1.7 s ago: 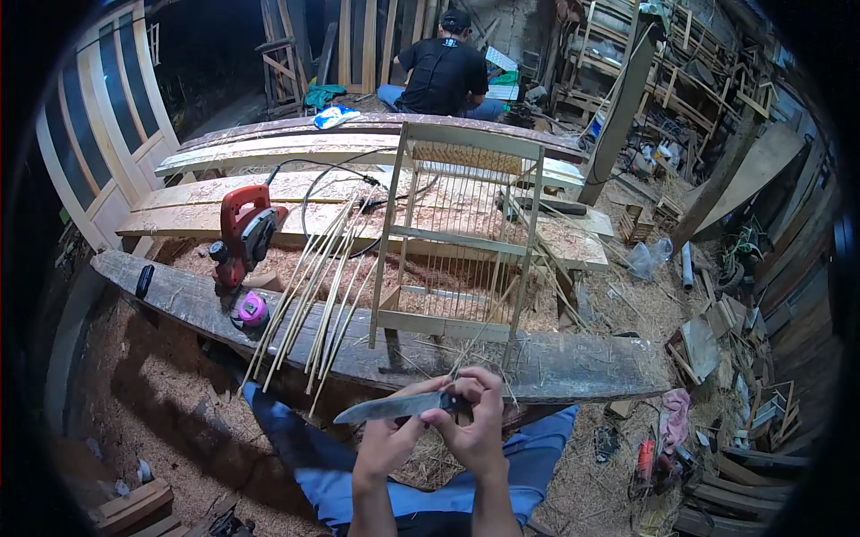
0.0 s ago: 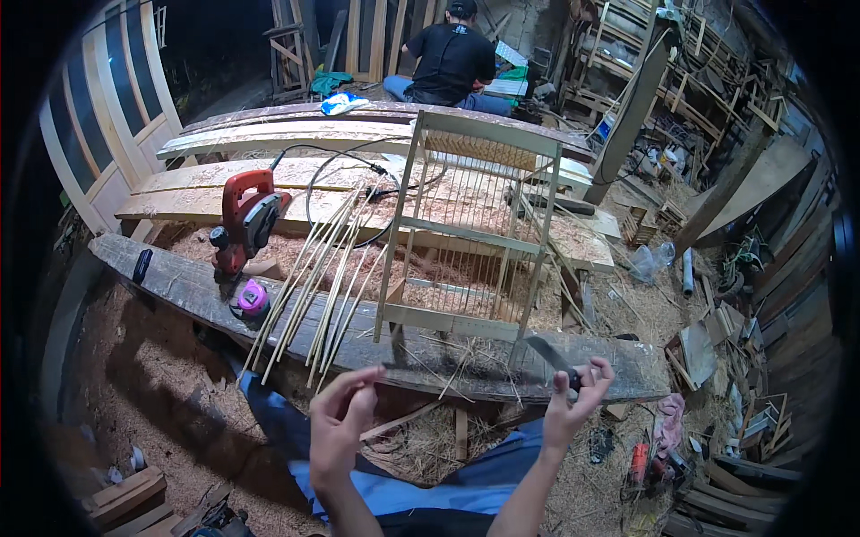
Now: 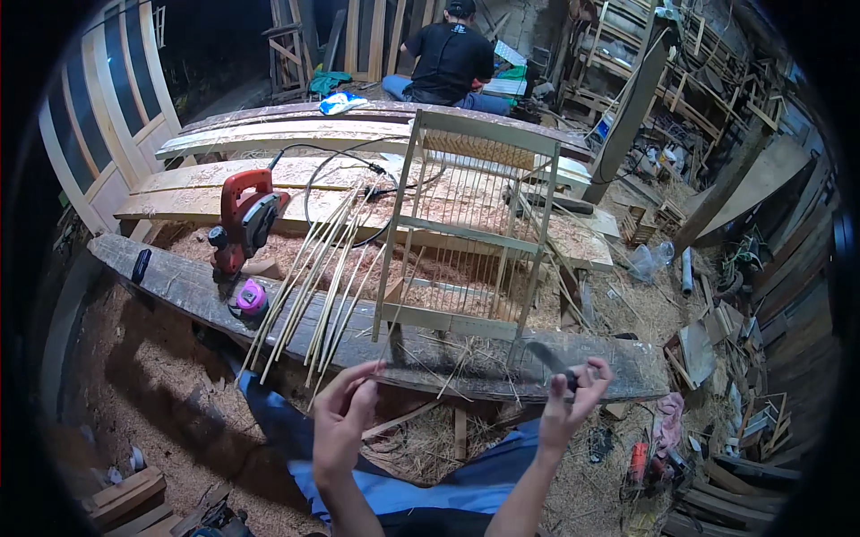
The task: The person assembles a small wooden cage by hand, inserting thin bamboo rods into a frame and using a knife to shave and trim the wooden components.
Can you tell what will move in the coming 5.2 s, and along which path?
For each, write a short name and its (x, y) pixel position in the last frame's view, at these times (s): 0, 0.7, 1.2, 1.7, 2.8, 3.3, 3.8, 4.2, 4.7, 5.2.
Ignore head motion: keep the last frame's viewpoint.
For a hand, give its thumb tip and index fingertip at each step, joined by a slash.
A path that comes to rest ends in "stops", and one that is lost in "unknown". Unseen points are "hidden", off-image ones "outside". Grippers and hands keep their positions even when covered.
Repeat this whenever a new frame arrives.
knife with black handle: (556, 367) (502, 369) (525, 375) (534, 378) (529, 356) (477, 343) (457, 330) (452, 321) (457, 336) (474, 325)
thin bamboo rod: (382, 365) (471, 360) (524, 355) (538, 354) (538, 341) (511, 305) (487, 304) (496, 297) (495, 303) (499, 296)
left hand: (372, 384)/(380, 364) (436, 401)/(448, 384) (480, 414)/(489, 394) (491, 413)/(500, 389) (485, 387)/(497, 386) (486, 337)/(491, 313) (464, 342)/(475, 319) (473, 327)/(482, 308) (464, 340)/(474, 309) (466, 337)/(476, 327)
right hand: (553, 370)/(584, 362) (503, 382)/(545, 354) (530, 388)/(569, 352) (540, 391)/(575, 358) (535, 367)/(580, 343) (504, 357)/(521, 320) (477, 349)/(503, 316) (477, 341)/(505, 305) (487, 347)/(518, 317) (497, 344)/(540, 318)

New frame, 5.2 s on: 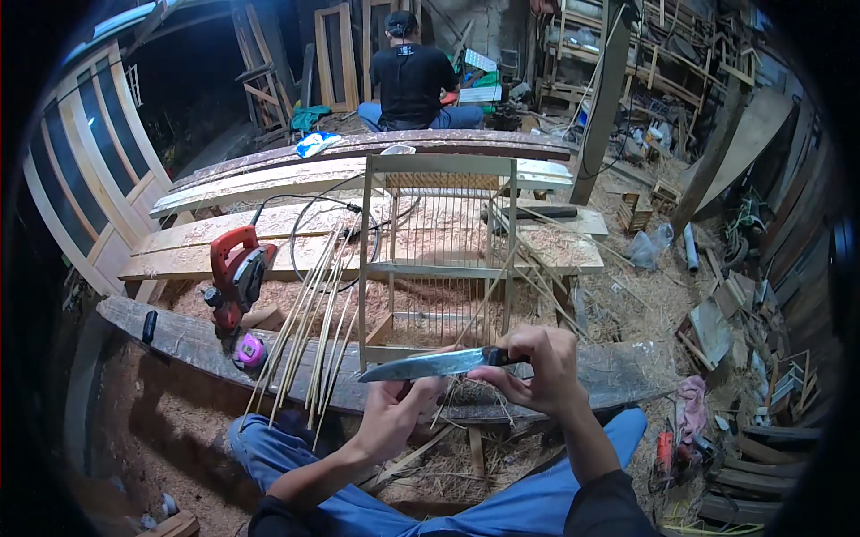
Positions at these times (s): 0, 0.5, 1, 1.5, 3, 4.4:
knife with black handle: (441, 364) (461, 343) (436, 376) (448, 378) (541, 302) (474, 364)
thin bamboo rod: (466, 330) (456, 322) (469, 334) (492, 332) (487, 337) (500, 331)
left hand: (436, 374)/(448, 363) (432, 375)/(446, 362) (445, 372)/(459, 344) (454, 388)/(467, 361) (449, 386)/(466, 369) (458, 385)/(469, 359)
right hand: (467, 379)/(506, 349) (478, 358)/(511, 338) (462, 388)/(488, 357) (473, 387)/(504, 359) (552, 317)/(583, 317) (491, 379)/(523, 352)

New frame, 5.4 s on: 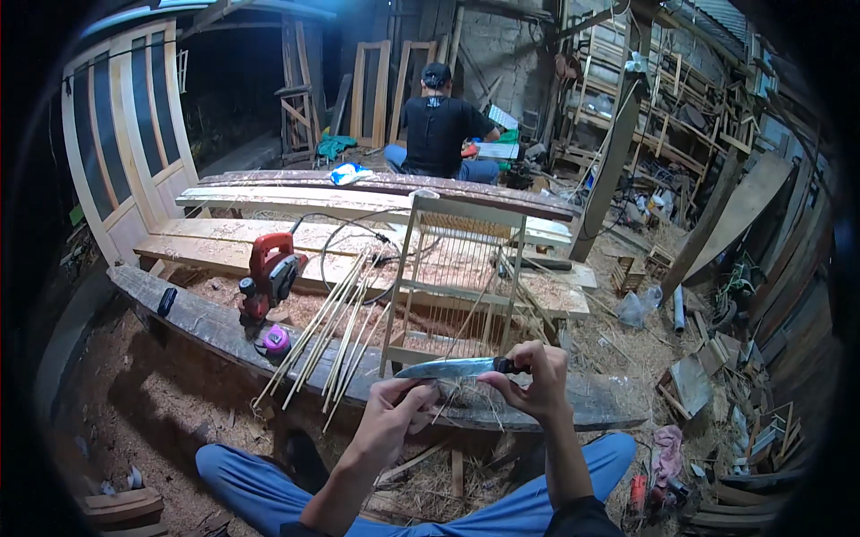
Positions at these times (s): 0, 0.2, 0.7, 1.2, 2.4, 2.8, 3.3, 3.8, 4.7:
knife with black handle: (461, 367) (477, 347) (479, 294) (616, 210) (533, 299) (551, 310) (489, 344) (461, 335) (410, 302)
thin bamboo rod: (454, 341) (454, 314) (499, 284) (596, 214) (557, 293) (525, 312) (501, 331) (463, 319) (438, 304)
left hand: (430, 385)/(437, 390) (427, 369)/(435, 347) (475, 312)/(482, 317) (594, 226)/(588, 231) (541, 316)/(542, 311) (501, 335)/(511, 328) (476, 353)/(483, 347) (439, 341)/(449, 339) (409, 328)/(418, 329)
right hand: (475, 380)/(516, 361) (492, 359)/(525, 348) (496, 306)/(525, 291) (628, 215)/(646, 219) (549, 306)/(570, 298) (563, 315)/(586, 320) (499, 354)/(529, 350) (465, 346)/(494, 343) (414, 314)/(451, 311)

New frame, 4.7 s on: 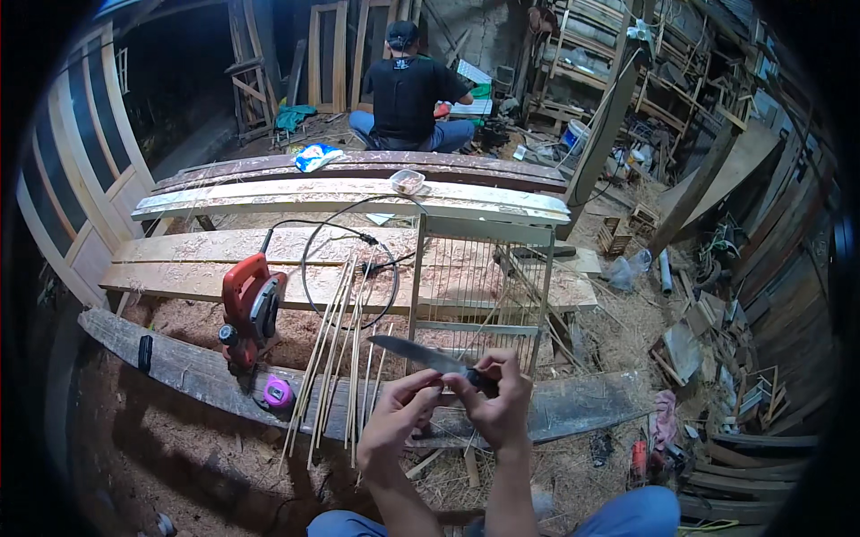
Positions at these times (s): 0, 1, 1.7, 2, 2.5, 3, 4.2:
knife with black handle: (435, 360) (419, 358) (473, 387) (454, 378) (471, 408) (511, 349) (516, 345)
thin bamboo rod: (464, 352) (451, 326) (498, 358) (480, 338) (494, 377) (472, 378) (476, 358)
left hand: (437, 386)/(445, 382) (426, 377)/(434, 356) (479, 395)/(482, 370) (459, 384)/(464, 362) (474, 416)/(482, 420) (456, 406)/(461, 390) (460, 396)/(468, 379)
right hand: (444, 377)/(484, 365) (434, 376)/(469, 353) (482, 404)/(514, 382) (466, 393)/(497, 368) (495, 419)/(518, 400) (518, 373)/(543, 366) (517, 366)/(536, 356)

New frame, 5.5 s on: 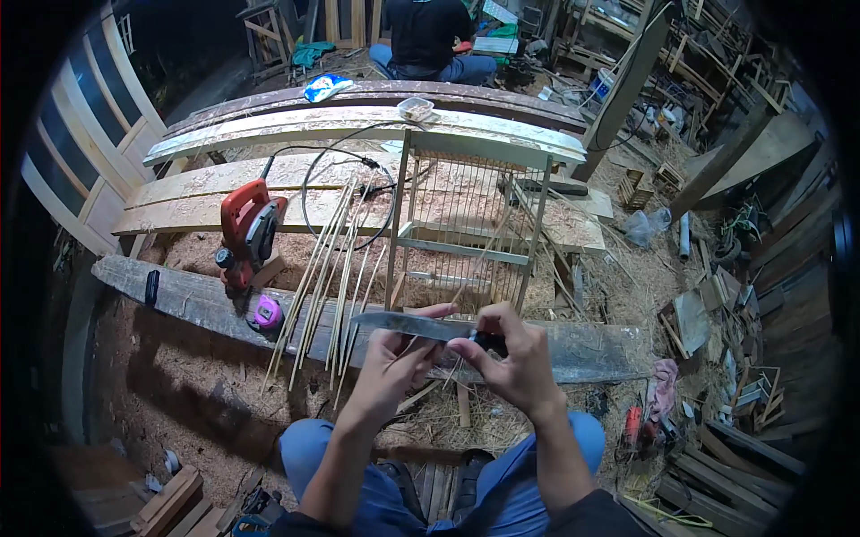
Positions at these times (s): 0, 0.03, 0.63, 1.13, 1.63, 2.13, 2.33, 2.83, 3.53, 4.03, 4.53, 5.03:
knife with black handle: (430, 328) (434, 325) (419, 334) (414, 331) (408, 349) (439, 325) (506, 284) (415, 332) (525, 276) (421, 331) (427, 336) (539, 266)
thin bamboo rod: (457, 295) (462, 293) (440, 297) (437, 313) (450, 310) (441, 312) (417, 298) (441, 303) (443, 312) (448, 301) (466, 305) (444, 312)
left hand: (435, 335)/(443, 304) (441, 332)/(450, 302) (416, 340)/(427, 314) (423, 341)/(436, 323) (425, 352)/(434, 338) (428, 342)/(435, 328) (404, 333)/(413, 320) (429, 344)/(432, 328) (418, 346)/(421, 339) (431, 346)/(434, 327) (446, 343)/(445, 329) (423, 341)/(427, 345)
right hand: (448, 347)/(479, 325) (454, 345)/(485, 323) (440, 347)/(474, 321) (435, 346)/(469, 320) (427, 361)/(458, 335) (454, 344)/(488, 322) (514, 296)/(549, 295) (431, 343)/(464, 325) (534, 296)/(564, 300) (435, 344)/(468, 331) (441, 350)/(472, 336) (545, 282)/(567, 301)

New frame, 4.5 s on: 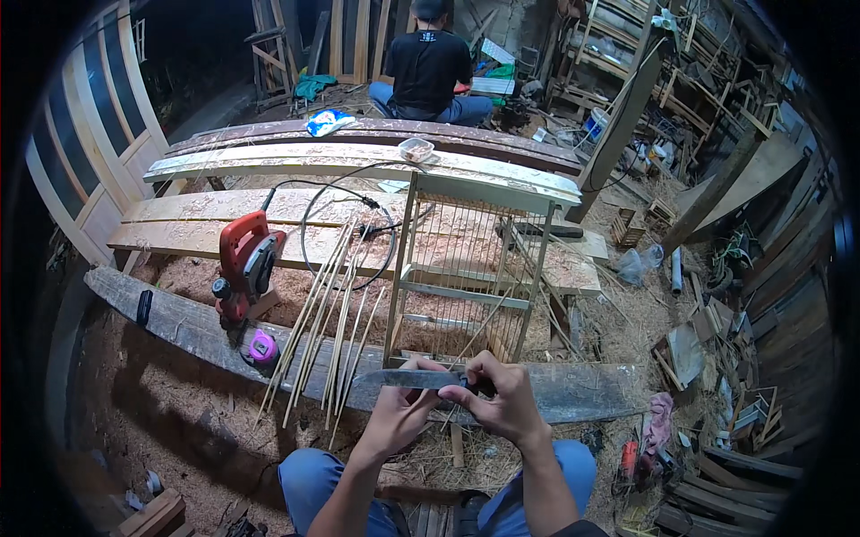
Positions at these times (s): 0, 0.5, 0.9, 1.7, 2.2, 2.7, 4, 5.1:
knife with black handle: (427, 380) (538, 310) (429, 372) (424, 392) (437, 380) (470, 352) (448, 353) (512, 328)
thin bamboo rod: (466, 349) (444, 356) (436, 351) (457, 367) (453, 360) (432, 366) (442, 363) (430, 360)
left hand: (446, 387)/(445, 373) (423, 385)/(426, 389) (424, 377)/(430, 381) (440, 391)/(442, 389) (433, 384)/(438, 385) (427, 375)/(430, 387) (431, 368)/(442, 371) (419, 373)/(425, 384)
right hand: (441, 394)/(471, 380) (545, 326)/(565, 343) (448, 381)/(480, 379) (440, 404)/(483, 397) (456, 387)/(501, 384) (484, 360)/(521, 372) (463, 365)/(503, 371) (521, 342)/(550, 359)

